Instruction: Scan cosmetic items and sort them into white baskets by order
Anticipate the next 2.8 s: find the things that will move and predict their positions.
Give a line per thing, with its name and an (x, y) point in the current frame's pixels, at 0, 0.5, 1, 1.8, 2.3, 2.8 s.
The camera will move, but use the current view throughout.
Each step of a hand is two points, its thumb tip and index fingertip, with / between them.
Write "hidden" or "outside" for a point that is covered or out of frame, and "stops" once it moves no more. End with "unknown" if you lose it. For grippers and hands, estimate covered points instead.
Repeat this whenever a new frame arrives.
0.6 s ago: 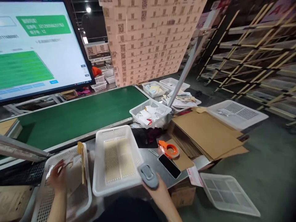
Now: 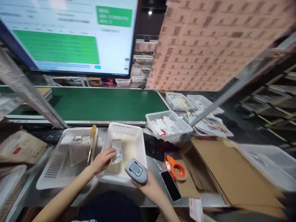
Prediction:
grey handheld barcode scanner: hidden hidden (124, 168) (144, 182) (127, 168) (123, 161)
small white labelled packet: (117, 151) (112, 156) (112, 156) (112, 156) hidden hidden
translucent white square pouch: (80, 151) (80, 150) (68, 142) (123, 151) stops
flat gold package: (92, 144) (92, 144) (92, 144) (92, 144) (82, 149) (94, 132)
left hand: (107, 156)/(114, 154) (80, 153)/(72, 155) (66, 144)/(64, 146) unknown

